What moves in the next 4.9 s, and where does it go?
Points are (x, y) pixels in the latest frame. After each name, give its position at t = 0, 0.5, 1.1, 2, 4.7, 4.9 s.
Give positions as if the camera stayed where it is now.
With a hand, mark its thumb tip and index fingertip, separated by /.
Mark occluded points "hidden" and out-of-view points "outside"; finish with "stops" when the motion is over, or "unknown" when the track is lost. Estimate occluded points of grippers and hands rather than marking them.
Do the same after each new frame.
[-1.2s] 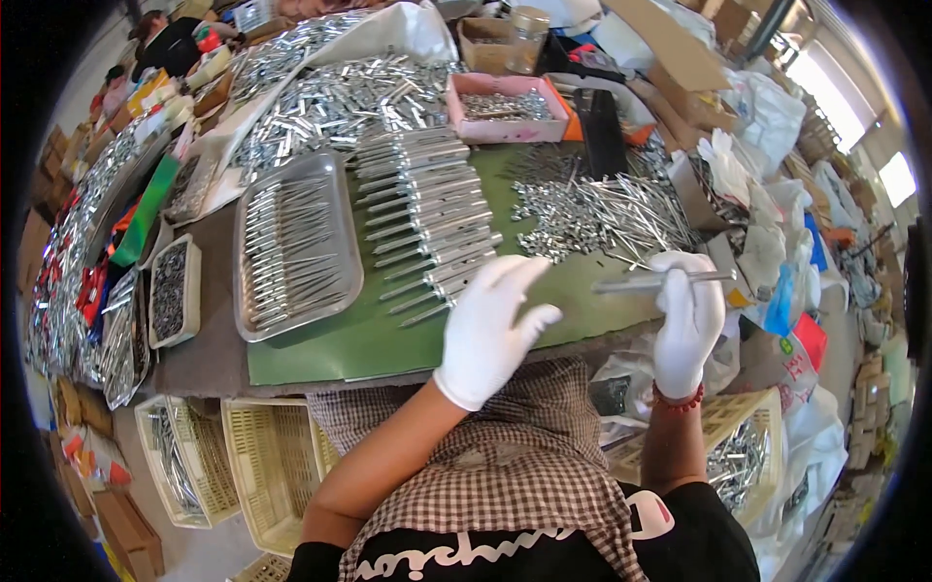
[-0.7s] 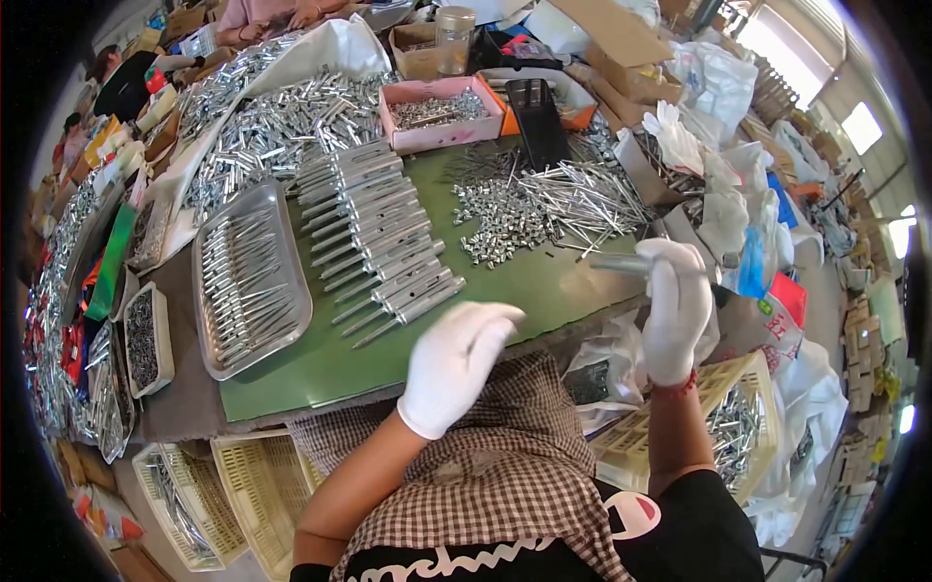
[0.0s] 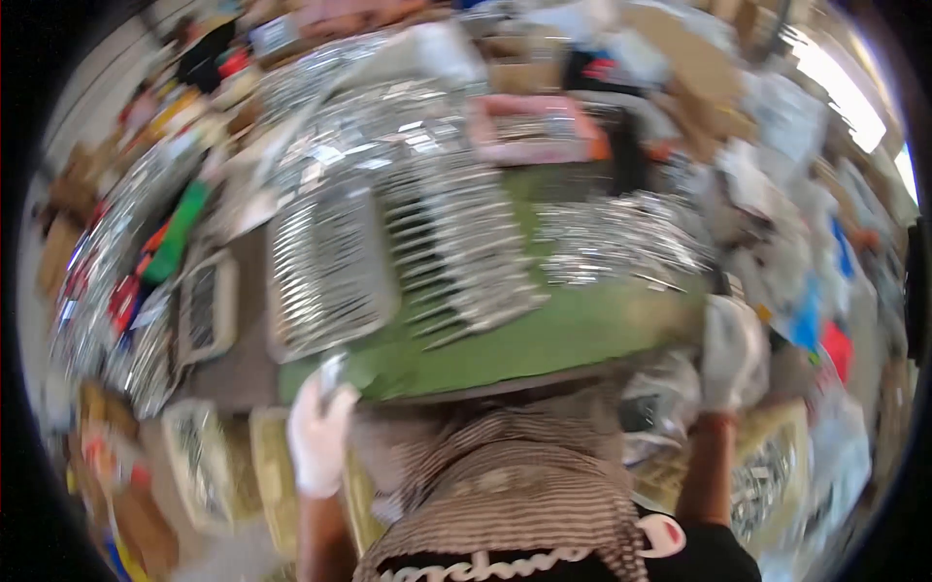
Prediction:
silver metal tube with thin rod: (332, 374) (314, 397) (259, 492) (245, 545) hidden hidden
left hand: (349, 389)/(338, 364) (324, 419)/(301, 396) (263, 484)/(236, 476) (239, 523)/(217, 526) (239, 340)/(225, 316) (237, 336)/(225, 314)
right hand: (716, 316)/(718, 304) (536, 295)/(526, 285) (272, 300)/(282, 290) (249, 445)/(239, 443) (187, 343)/(176, 337) (195, 336)/(183, 331)

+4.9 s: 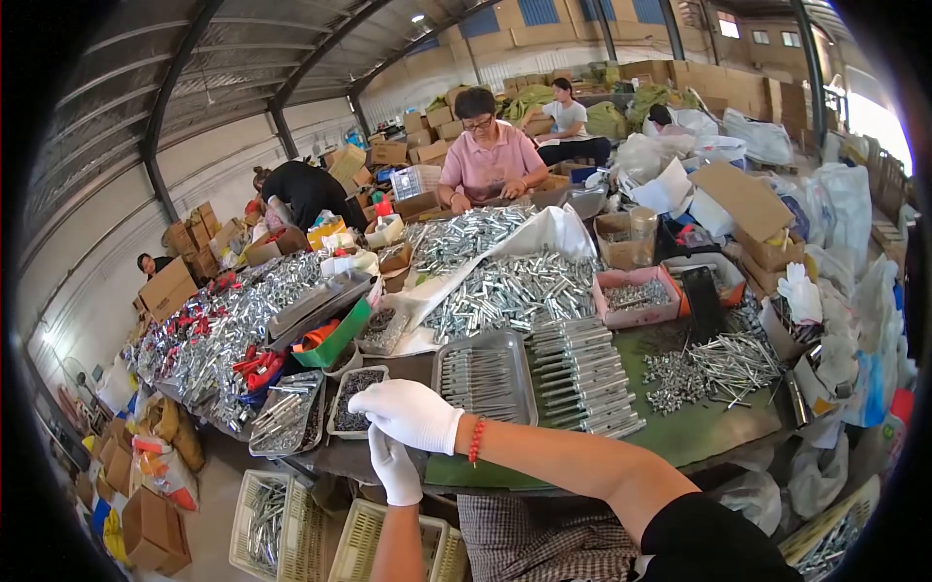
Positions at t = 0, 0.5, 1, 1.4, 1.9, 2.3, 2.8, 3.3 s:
silver metal tube with thin rod: hidden (380, 421) (388, 413) (405, 429) (401, 431) (408, 437) (369, 460) (331, 482)
left hand: (393, 431)/(383, 413) (379, 434)/(380, 422) (398, 422)/(394, 416) (399, 427)/(400, 420) (409, 430)/(405, 424) (415, 435)/(411, 429) (399, 434)/(396, 425) (309, 484)/(309, 465)
right hand: (372, 416)/(361, 410) (377, 427)/(379, 416) (383, 398)/(388, 396) (386, 410)/(391, 409) (389, 413)/(393, 413) (392, 414)/(396, 414) (488, 363)/(481, 351) (528, 441)/(524, 434)

